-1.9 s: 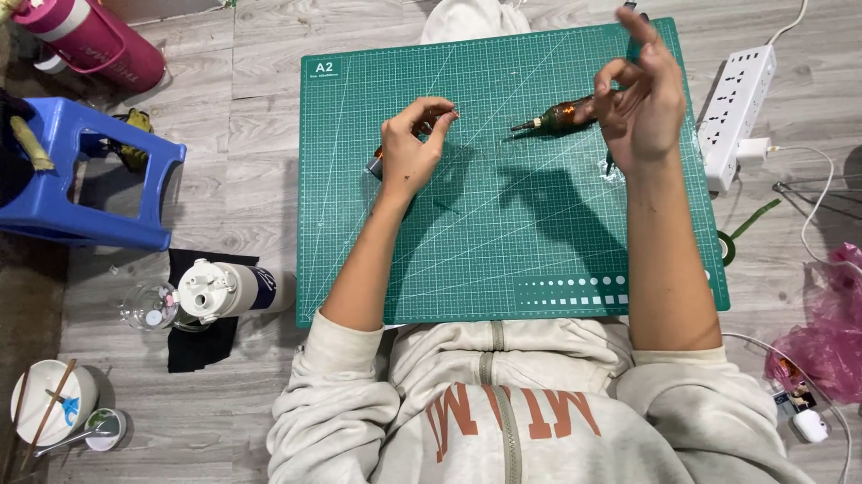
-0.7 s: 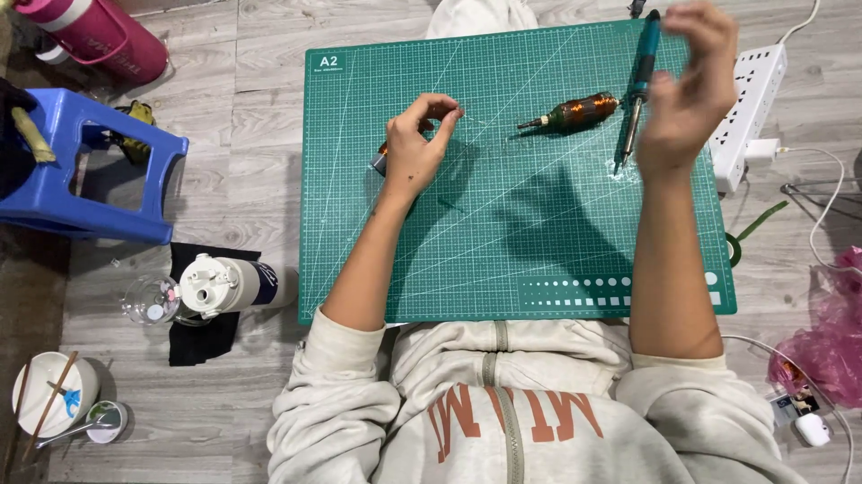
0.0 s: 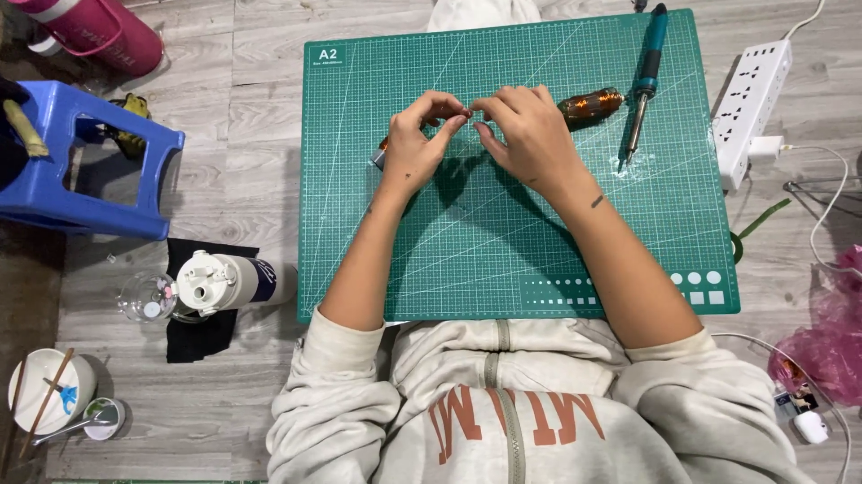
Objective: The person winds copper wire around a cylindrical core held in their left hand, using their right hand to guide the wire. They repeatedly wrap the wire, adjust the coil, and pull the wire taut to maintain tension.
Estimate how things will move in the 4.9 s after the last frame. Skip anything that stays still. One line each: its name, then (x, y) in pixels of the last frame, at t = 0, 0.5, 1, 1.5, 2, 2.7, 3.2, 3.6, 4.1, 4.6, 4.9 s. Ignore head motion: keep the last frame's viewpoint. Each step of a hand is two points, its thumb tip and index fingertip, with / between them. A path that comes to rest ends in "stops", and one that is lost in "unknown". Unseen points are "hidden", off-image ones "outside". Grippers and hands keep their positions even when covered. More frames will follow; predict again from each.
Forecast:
thin copper wire strand: (471, 116) (472, 117) (473, 118) (475, 120) (472, 123) (471, 120) (484, 107) stops
left hand: (465, 119)/(463, 108) (467, 123)/(464, 113) (466, 122)/(464, 113) (468, 121)/(468, 115) (464, 124)/(467, 122) (465, 124)/(465, 113) (462, 108)/(465, 83) (460, 112)/(465, 107) (448, 107)/(452, 80) (421, 114)/(410, 95) (429, 127)/(427, 95)
right hand: (480, 123)/(475, 104) (482, 118)/(477, 104) (483, 115)/(480, 104) (483, 119)/(484, 117) (480, 128)/(481, 124) (480, 128)/(478, 115) (498, 109)/(492, 103) (507, 106)/(502, 98) stops

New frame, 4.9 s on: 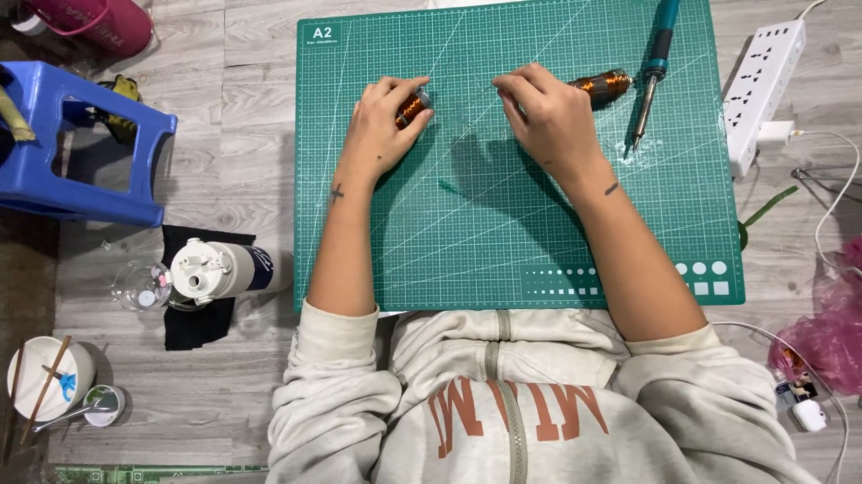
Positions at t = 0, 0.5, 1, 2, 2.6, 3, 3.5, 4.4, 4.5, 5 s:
grey cylindrical core wound with copper wire: (405, 114) (404, 114) (355, 97) (418, 111) (439, 141) (462, 164) (444, 144) (438, 118) (436, 114) (426, 109)
thin copper wire strand: (492, 89) (498, 86) (510, 84) (452, 113) (477, 139) (491, 124) (486, 143) (492, 93) stops
left hand: (427, 110)/(425, 77) (424, 107)/(413, 96) (336, 62)/(358, 55) (434, 104)/(436, 73) (460, 142)/(454, 118) (484, 173)/(487, 133) (467, 152)/(469, 122) (459, 119)/(466, 93) (454, 110)/(462, 86) (440, 92)/(440, 77)
right hand: (506, 89)/(500, 81) (515, 87)/(506, 80) (526, 83)/(517, 80) (466, 120)/(454, 109) (490, 138)/(492, 140) (501, 120)/(493, 126) (495, 142)/(492, 146) (516, 113)/(500, 79) (505, 115)/(500, 80) (564, 110)/(563, 95)

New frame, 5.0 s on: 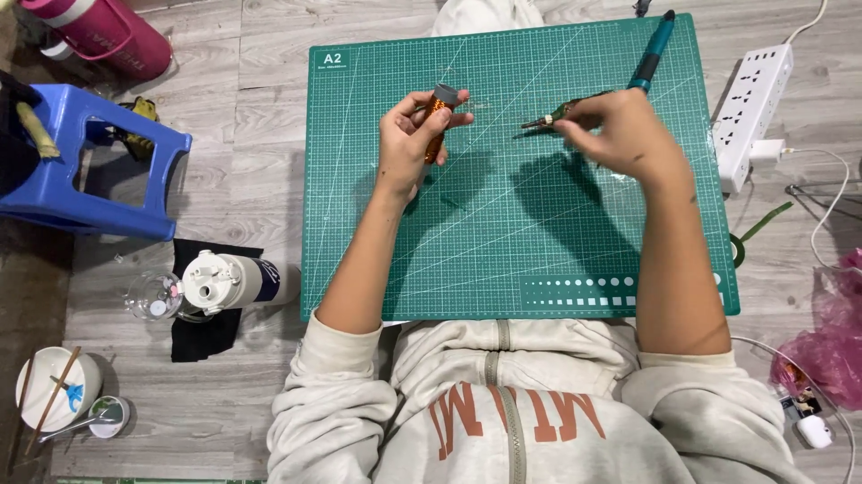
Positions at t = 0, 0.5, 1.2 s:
grey cylindrical core wound with copper wire: (438, 125) (443, 131) (452, 137)
thin copper wire strand: (496, 110) (519, 133) (521, 137)
left hand: (449, 111)/(448, 98) (456, 121)/(456, 107) (471, 131)/(468, 119)
right hand: (564, 129)/(563, 115) (579, 171)/(576, 172) (617, 93)/(603, 98)

